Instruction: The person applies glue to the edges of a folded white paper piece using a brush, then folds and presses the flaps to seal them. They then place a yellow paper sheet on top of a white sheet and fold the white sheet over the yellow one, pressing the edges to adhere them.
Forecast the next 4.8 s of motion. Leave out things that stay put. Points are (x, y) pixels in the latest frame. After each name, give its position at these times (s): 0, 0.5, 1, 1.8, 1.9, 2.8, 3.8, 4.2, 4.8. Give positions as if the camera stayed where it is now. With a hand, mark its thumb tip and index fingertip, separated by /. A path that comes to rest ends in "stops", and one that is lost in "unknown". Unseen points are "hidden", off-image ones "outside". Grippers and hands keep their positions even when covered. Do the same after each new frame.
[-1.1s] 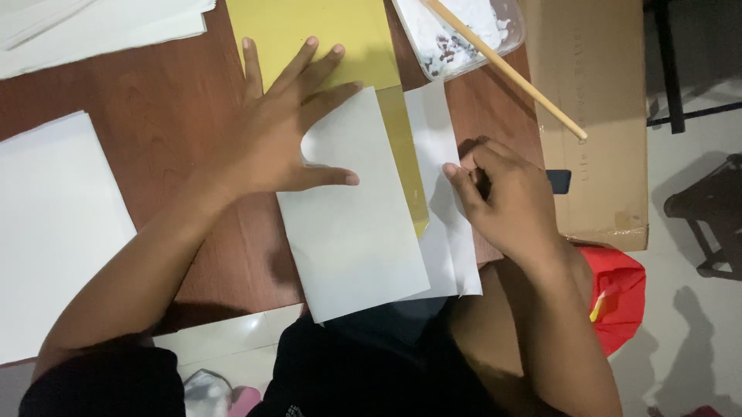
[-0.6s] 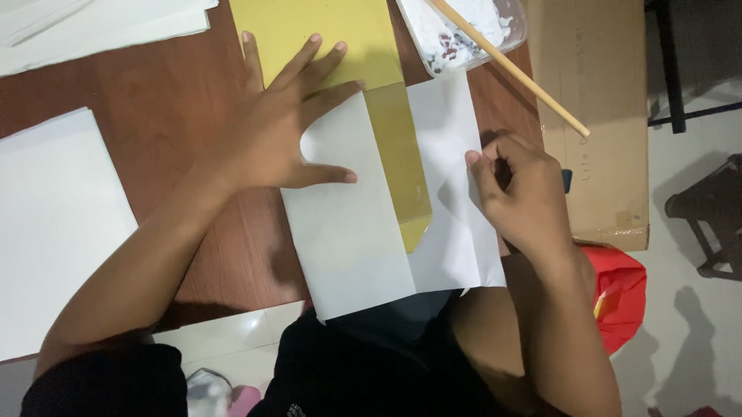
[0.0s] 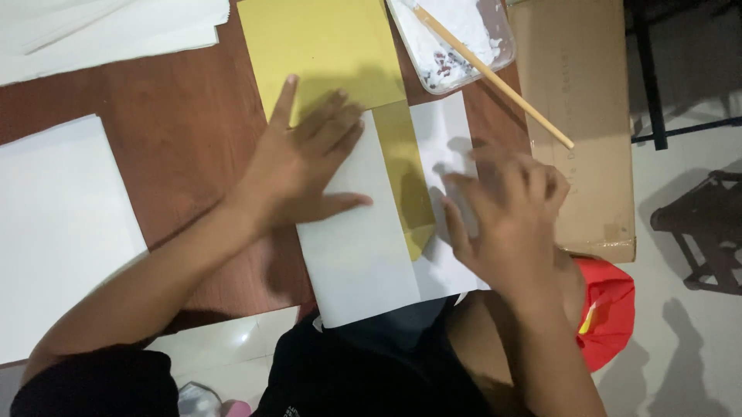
folded white paper sheet: (383, 213) (382, 211) (359, 182) (352, 173) stops
yellow card template: (345, 93) (343, 96) (320, 84) (305, 76) (304, 72) (302, 63) (302, 67) (303, 69) (305, 75)
left hand: (370, 200)/(359, 125) (379, 227)/(377, 129) (350, 224)/(360, 107) (333, 243)/(342, 102) (334, 243)/(339, 101) (327, 175)/(324, 98) (300, 105)/(289, 36) (290, 90)/(288, 45) (295, 88)/(291, 50)
right hand: (452, 192)/(449, 178) (439, 203)/(432, 200) (412, 207)/(403, 172) (396, 201)/(383, 167) (392, 207)/(384, 167) (360, 239)/(342, 198) (353, 252)/(339, 214) (358, 248)/(342, 215) (294, 293)/(265, 238)

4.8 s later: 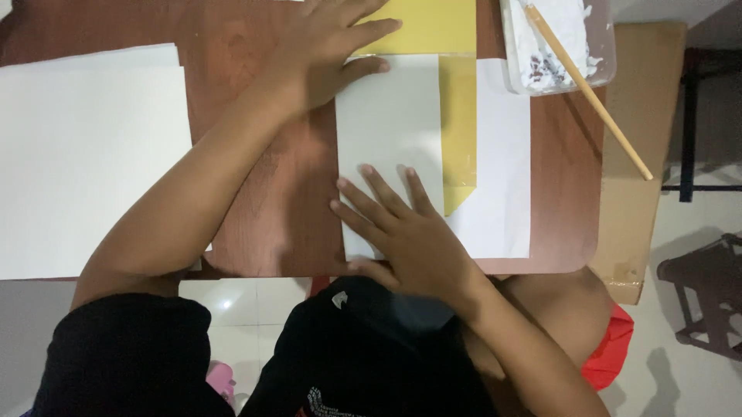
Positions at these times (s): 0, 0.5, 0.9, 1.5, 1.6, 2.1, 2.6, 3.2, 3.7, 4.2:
folded white paper sheet: (431, 156) (427, 159) (424, 163) (427, 162) (428, 161) (425, 191) (380, 214) (376, 261) (383, 314) (376, 299)
yellow card template: (410, 51) (407, 53) (398, 56) (403, 54) (404, 52) (406, 81) (400, 105) (411, 146) (444, 198) (440, 196)
left hand: (389, 63)/(393, 25) (385, 75)/(378, 23) (349, 133)/(380, 29) (349, 87)/(377, 18) (351, 87)/(375, 17) (360, 110)/(319, 104) (339, 125)/(310, 99) (340, 143)/(340, 157) (337, 204)/(345, 198) (346, 200)/(354, 192)
right hand: (347, 263)/(331, 203) (429, 242)/(410, 192) (433, 218)/(442, 169) (433, 206)/(440, 168) (434, 205)/(442, 168) (449, 187)/(446, 168) (412, 233)/(415, 211) (441, 258)/(436, 238) (543, 78)/(594, 18) (524, 74)/(577, 77)

